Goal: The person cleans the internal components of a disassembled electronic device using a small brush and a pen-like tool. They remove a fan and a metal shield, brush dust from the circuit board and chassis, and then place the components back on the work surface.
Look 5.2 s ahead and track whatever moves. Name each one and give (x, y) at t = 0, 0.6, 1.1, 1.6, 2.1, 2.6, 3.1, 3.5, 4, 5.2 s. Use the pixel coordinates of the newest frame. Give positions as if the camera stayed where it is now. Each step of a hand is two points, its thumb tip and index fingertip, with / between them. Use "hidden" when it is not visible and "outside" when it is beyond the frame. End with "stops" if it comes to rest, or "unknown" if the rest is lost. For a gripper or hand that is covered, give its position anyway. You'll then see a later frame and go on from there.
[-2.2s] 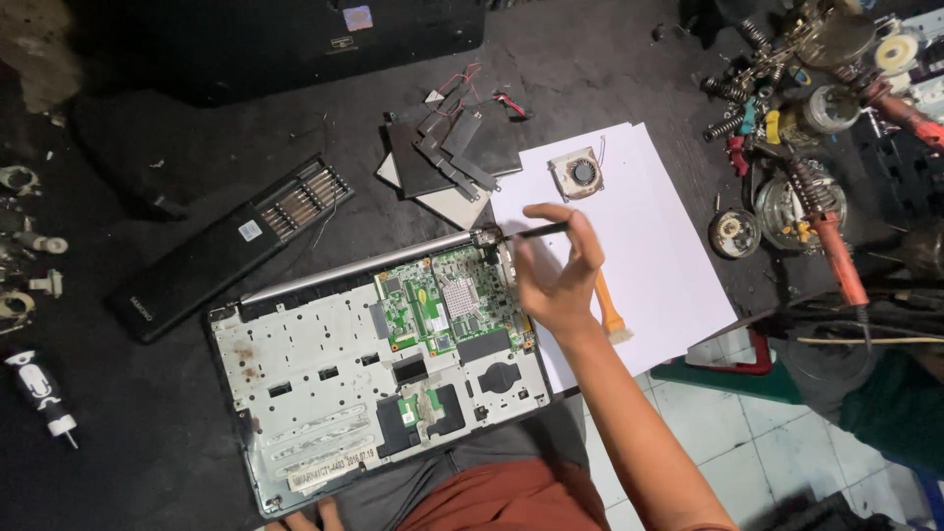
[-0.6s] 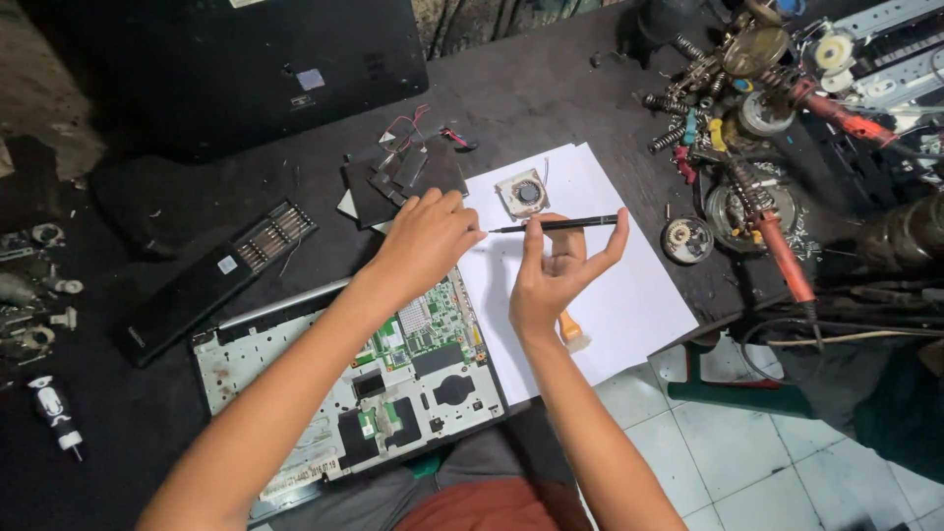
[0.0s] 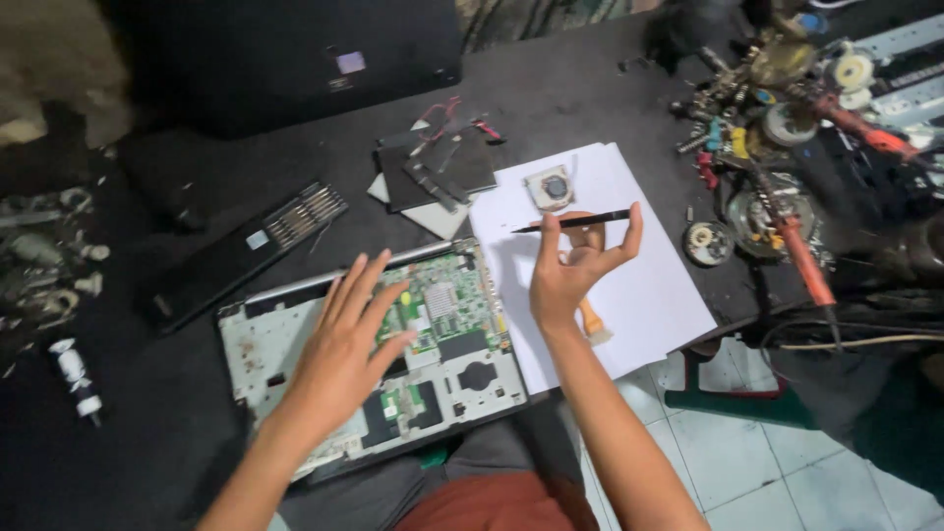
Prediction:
black precision screwdriver: (578, 221) (396, 245) (367, 247) (363, 257) (352, 277) (353, 275) (351, 270) (351, 268) (347, 267) (346, 294)
left hand: (410, 335)/(403, 286) (386, 362)/(368, 309) stops
right hand: (552, 214)/(648, 210) (382, 252)/(428, 206) (357, 257)/(377, 210) (353, 262)/(366, 217) (355, 281)/(345, 249) (362, 279)/(346, 251) (368, 277)/(348, 250) (358, 273)/(348, 241) (355, 268)/(331, 233) (355, 279)/(340, 249)

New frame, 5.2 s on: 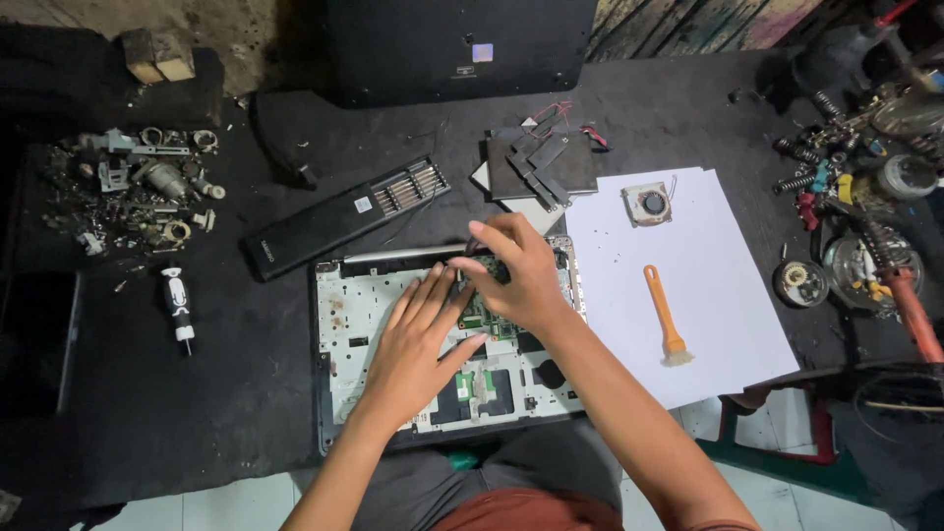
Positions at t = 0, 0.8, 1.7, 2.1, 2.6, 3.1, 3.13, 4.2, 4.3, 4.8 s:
black precision screwdriver: (463, 263) (581, 207) (787, 410) (756, 327) (714, 300) (714, 300) (714, 300) (714, 300) (714, 300) (721, 289)
left hand: (483, 338)/(473, 288) (464, 321)/(468, 294) (613, 238)/(583, 234) (498, 289)/(494, 280) (478, 348)/(460, 290) (472, 344)/(465, 295) (471, 341)/(465, 296) (445, 327)/(445, 309) (468, 328)/(470, 301) (504, 337)/(475, 274)
right hand: (465, 252)/(470, 217) (547, 219)/(634, 163) (768, 412)/(848, 396) (749, 334)/(829, 296) (628, 351)/(644, 319) (577, 349)/(592, 317) (578, 349)/(592, 317) (682, 333)/(692, 318) (697, 316)/(720, 298) (723, 291)/(711, 292)

